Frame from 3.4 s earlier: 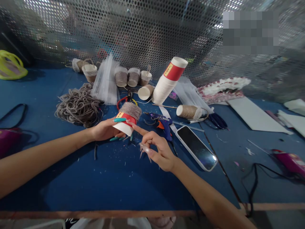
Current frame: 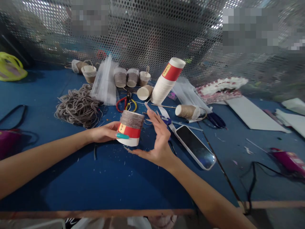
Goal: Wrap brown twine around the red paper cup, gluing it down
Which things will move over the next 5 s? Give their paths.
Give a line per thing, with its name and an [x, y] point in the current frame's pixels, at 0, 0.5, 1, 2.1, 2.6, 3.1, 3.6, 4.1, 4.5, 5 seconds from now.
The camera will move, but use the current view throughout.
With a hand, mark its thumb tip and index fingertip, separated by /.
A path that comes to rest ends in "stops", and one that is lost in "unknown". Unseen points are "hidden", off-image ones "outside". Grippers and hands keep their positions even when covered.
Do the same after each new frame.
red paper cup partly wrapped in twine: [130, 128] [133, 127] [133, 130] [126, 115] [126, 113] stops
blue hot glue gun: [165, 121] [165, 121] [165, 121] [163, 113] [160, 115] [161, 115] [161, 114] stops
left hand: [119, 137]/[133, 131] [129, 137]/[134, 120] [129, 143]/[137, 128] [124, 126]/[129, 118] [123, 121]/[128, 117] [123, 122]/[128, 117] [122, 121]/[128, 116] [121, 121]/[128, 116] stops
right hand: [130, 150]/[149, 120] [132, 139]/[141, 122] [131, 141]/[146, 124] [155, 121]/[167, 120] [154, 125]/[168, 123] [155, 125]/[169, 123] [155, 125]/[169, 123] [157, 125]/[170, 123] [157, 124]/[170, 123] [156, 121]/[169, 120]

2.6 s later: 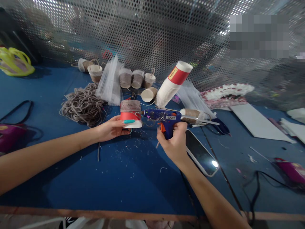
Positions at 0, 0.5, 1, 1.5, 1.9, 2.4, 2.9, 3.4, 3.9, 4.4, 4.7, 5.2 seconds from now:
red paper cup partly wrapped in twine: [131, 114] [131, 114] [130, 114] [130, 113] [130, 113] [130, 114] [132, 115] [134, 121] [134, 120] [133, 122] stops
left hand: [128, 123]/[132, 118] [127, 123]/[133, 118] [127, 122]/[132, 118] [126, 122]/[132, 118] [125, 123]/[132, 119] [125, 122]/[131, 119] [125, 121]/[132, 121] [126, 124]/[135, 125] [124, 120]/[136, 123] [122, 119]/[133, 124] [120, 114]/[132, 121] [121, 117]/[134, 123]
right hand: [158, 128]/[173, 127] [159, 128]/[174, 127] [159, 128]/[173, 127] [161, 128]/[174, 127] [161, 127]/[175, 127] [160, 124]/[173, 123] [160, 122]/[173, 123] [146, 148]/[148, 147] [153, 147]/[154, 147] [152, 151]/[150, 151] [151, 149]/[149, 148] [153, 152]/[150, 151]

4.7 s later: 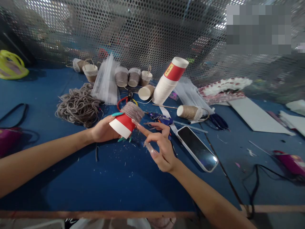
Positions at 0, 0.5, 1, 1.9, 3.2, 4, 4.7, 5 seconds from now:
red paper cup partly wrapped in twine: [128, 120] [129, 121] [130, 122] [136, 127] [127, 116] [130, 121] [129, 119] [129, 118]
left hand: [116, 113]/[129, 120] [117, 116]/[131, 122] [117, 121]/[132, 123] [123, 129]/[138, 128] [127, 123]/[132, 122] [126, 131]/[135, 122] [127, 129]/[134, 121] [128, 128]/[134, 120]
right hand: [149, 147]/[146, 146] [150, 150]/[147, 149] [151, 145]/[146, 144] [137, 140]/[155, 119] [149, 127]/[168, 115] [161, 126]/[162, 126] [153, 128]/[162, 130] [155, 127]/[163, 127]

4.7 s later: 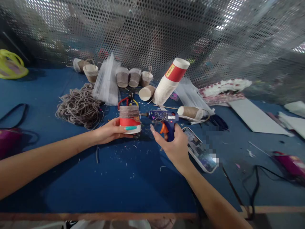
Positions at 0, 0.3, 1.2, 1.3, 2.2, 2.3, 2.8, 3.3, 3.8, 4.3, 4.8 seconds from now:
red paper cup partly wrapped in twine: [130, 120] [129, 119] [129, 119] [129, 119] [129, 118] [129, 118] [131, 118] [133, 122] [132, 124] stops
blue hot glue gun: [165, 119] [165, 120] [164, 120] [164, 121] [166, 119] [166, 119] [162, 122] stops
left hand: [128, 130]/[135, 121] [129, 129]/[134, 121] [128, 129]/[134, 121] [128, 129]/[134, 121] [126, 129]/[134, 121] [126, 129]/[134, 122] [122, 121]/[131, 125] [123, 124]/[133, 126] [122, 125]/[133, 127] [118, 122]/[133, 126] [119, 122]/[132, 126]
right hand: [154, 129]/[163, 131] [156, 128]/[164, 128] [158, 129]/[164, 130] [158, 130]/[164, 130] [161, 128]/[166, 130] [160, 128]/[167, 131] [156, 125]/[169, 122] [150, 152]/[149, 149] [153, 153]/[150, 150] [157, 154]/[152, 154] [156, 154]/[149, 153]

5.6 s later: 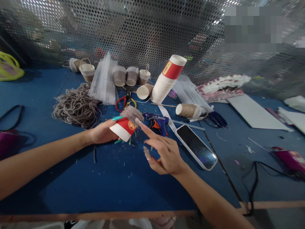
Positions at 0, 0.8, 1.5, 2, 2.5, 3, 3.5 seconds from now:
red paper cup partly wrapped in twine: [127, 123] [129, 124] [125, 116] [116, 118] stops
left hand: [117, 118]/[130, 123] [123, 126]/[131, 126] [131, 126]/[128, 109] [104, 105]/[97, 99] [93, 96]/[93, 97] [72, 69]/[76, 81] [75, 59]/[55, 73]
right hand: [147, 150]/[145, 149] [141, 145]/[142, 142] [155, 137]/[154, 148] [151, 134]/[153, 146] [93, 117]/[101, 112] [89, 100]/[90, 101] [82, 108]/[93, 104]

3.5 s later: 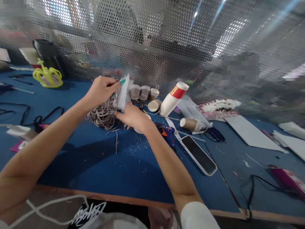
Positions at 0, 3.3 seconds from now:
strand of brown twine: [117, 99] [149, 98]
right hand: [115, 114]/[120, 112] [183, 77]/[181, 87]

